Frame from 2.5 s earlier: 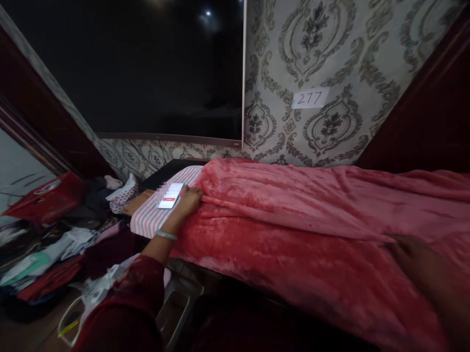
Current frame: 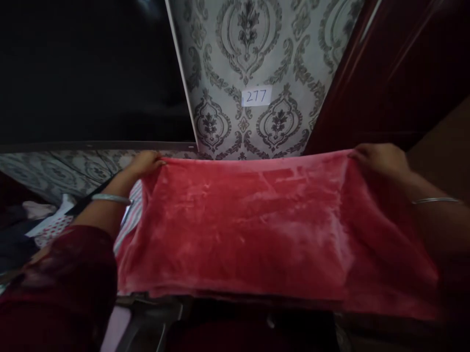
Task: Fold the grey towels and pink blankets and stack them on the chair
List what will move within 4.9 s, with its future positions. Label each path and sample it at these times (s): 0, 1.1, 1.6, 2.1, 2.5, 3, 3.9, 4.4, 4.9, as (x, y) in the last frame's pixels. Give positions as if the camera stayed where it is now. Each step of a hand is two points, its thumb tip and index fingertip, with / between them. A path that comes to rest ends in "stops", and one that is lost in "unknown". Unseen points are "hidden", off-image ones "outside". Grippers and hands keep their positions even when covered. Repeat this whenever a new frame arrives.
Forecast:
pink fleece blanket: (272, 227) (279, 223) (279, 234) (278, 239) (276, 235) (275, 237) (280, 233) (275, 219) (271, 211)
left hand: (163, 162)/(159, 163) (170, 191)/(165, 195) (162, 213)/(154, 218) (159, 213)/(153, 215) (158, 225)/(157, 225) (148, 234)/(144, 236) (153, 222)/(147, 228) unknown
right hand: (351, 154)/(355, 152) (303, 240)/(294, 232) (295, 251)/(285, 241) (298, 267)/(290, 258) (301, 267)/(291, 259) (301, 270)/(288, 260) (285, 249)/(275, 245) (234, 216)/(230, 219) (235, 217)/(230, 219)

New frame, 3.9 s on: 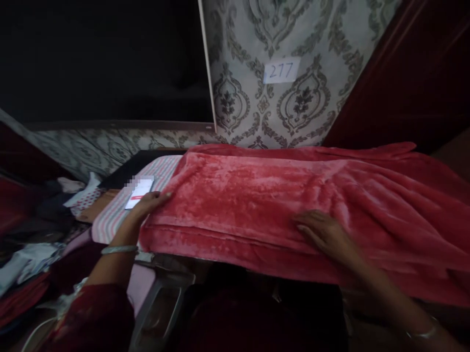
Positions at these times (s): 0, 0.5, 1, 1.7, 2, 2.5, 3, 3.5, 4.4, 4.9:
pink fleece blanket: (301, 207) (293, 198) (288, 191) (293, 195) (279, 197) (250, 194) (231, 186) (217, 184) (264, 194) (264, 194)
right hand: (302, 225)/(291, 223) (249, 196)/(245, 199) (250, 196)/(244, 198) (252, 195)/(246, 197) (252, 198)/(247, 199) (223, 168)/(220, 163) (199, 165)/(202, 164) (188, 161)/(191, 162) (238, 205)/(238, 189) (384, 231)/(372, 221)

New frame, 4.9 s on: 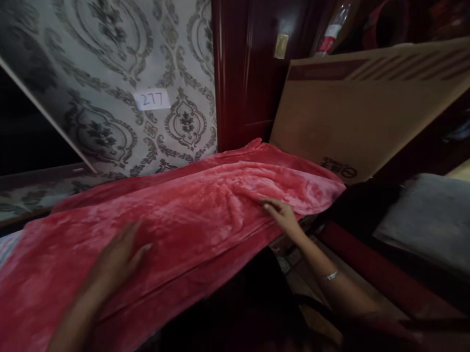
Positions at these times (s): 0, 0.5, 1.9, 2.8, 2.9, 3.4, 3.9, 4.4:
pink fleece blanket: (184, 220) (205, 209) (219, 190) stops
left hand: (154, 236)/(151, 217) (231, 208)/(233, 192) (243, 193)/(246, 194) stops
right hand: (264, 205)/(258, 201) (291, 213)/(279, 196) (303, 176)/(300, 172) (308, 178)/(308, 178) (309, 173)/(305, 172) (295, 162)/(301, 168) (313, 122)/(310, 120) (309, 141)/(309, 129)

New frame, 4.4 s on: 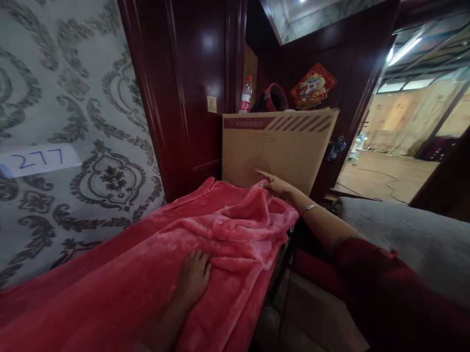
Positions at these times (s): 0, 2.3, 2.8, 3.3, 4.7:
pink fleece blanket: (169, 274) (171, 258) (172, 261) (175, 260) (172, 275)
right hand: (259, 184)/(255, 172) (233, 177)/(231, 175) (246, 199)/(247, 205) (284, 173)/(281, 173) (189, 205)/(188, 202)

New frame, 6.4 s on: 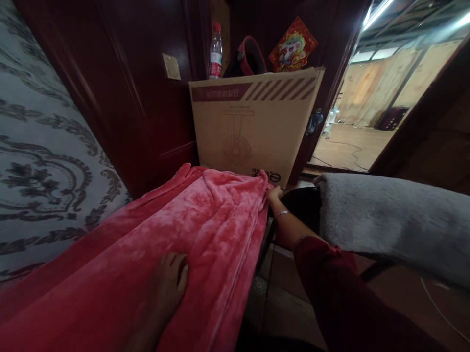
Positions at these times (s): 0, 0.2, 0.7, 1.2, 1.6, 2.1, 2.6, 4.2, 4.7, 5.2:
pink fleece blanket: (158, 269) (158, 266) (163, 258) (159, 259) (157, 261) (159, 257) (160, 258) (168, 252) (168, 253) (172, 250)
left hand: (184, 263)/(188, 259) (184, 263)/(188, 259) (182, 263)/(187, 259) (184, 263)/(188, 256) (185, 264)/(189, 257) (183, 262)/(188, 256) (253, 241)/(259, 238) (175, 208)/(167, 205) (176, 211)/(169, 207) (177, 212)/(170, 207)
right hand: (265, 183)/(269, 183) (265, 183)/(269, 184) (268, 178)/(266, 179) (271, 163)/(272, 163) (271, 174)/(271, 174) (272, 181)/(272, 179) (273, 177)/(272, 175) (212, 173)/(213, 178) (220, 184)/(222, 186) (220, 176)/(218, 177)

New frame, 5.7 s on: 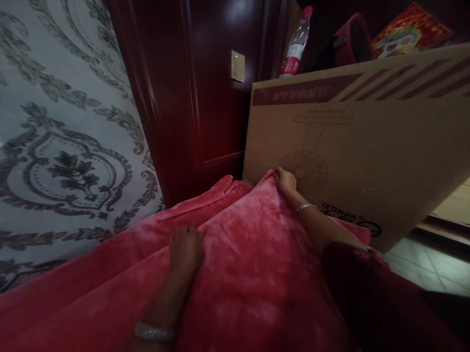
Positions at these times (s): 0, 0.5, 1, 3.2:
pink fleece blanket: (187, 293) (188, 303) (184, 305) (176, 327)
left hand: (198, 234)/(194, 231) (196, 233)/(190, 236) (191, 229)/(189, 235) (208, 235)/(198, 227)
right hand: (275, 175)/(273, 173) (266, 188)/(266, 184) (267, 186)/(264, 181) (384, 346)/(369, 310)

